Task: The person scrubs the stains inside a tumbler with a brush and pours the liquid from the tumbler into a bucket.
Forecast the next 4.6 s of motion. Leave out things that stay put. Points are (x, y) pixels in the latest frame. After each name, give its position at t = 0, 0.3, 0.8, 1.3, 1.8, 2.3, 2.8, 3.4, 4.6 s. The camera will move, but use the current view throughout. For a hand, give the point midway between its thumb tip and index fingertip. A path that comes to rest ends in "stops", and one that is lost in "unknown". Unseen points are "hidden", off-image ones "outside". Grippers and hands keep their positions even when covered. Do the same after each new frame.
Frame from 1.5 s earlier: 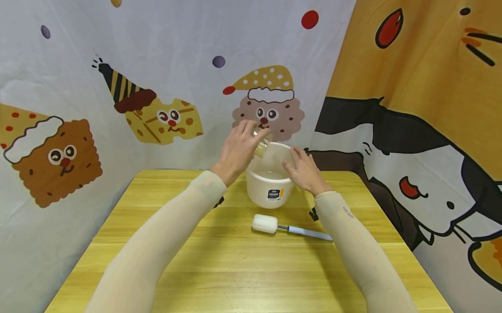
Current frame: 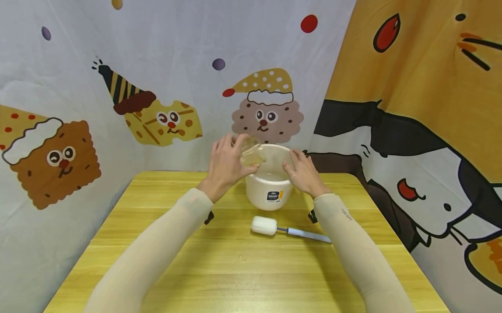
clear yellowish glass tumbler: (251, 153) (249, 156) (244, 162) (236, 172) (233, 183) (229, 193) (227, 203) (226, 210) (224, 211)
left hand: (255, 152) (252, 155) (248, 161) (241, 173) (235, 185) (231, 194) (230, 204) (228, 210) (222, 209)

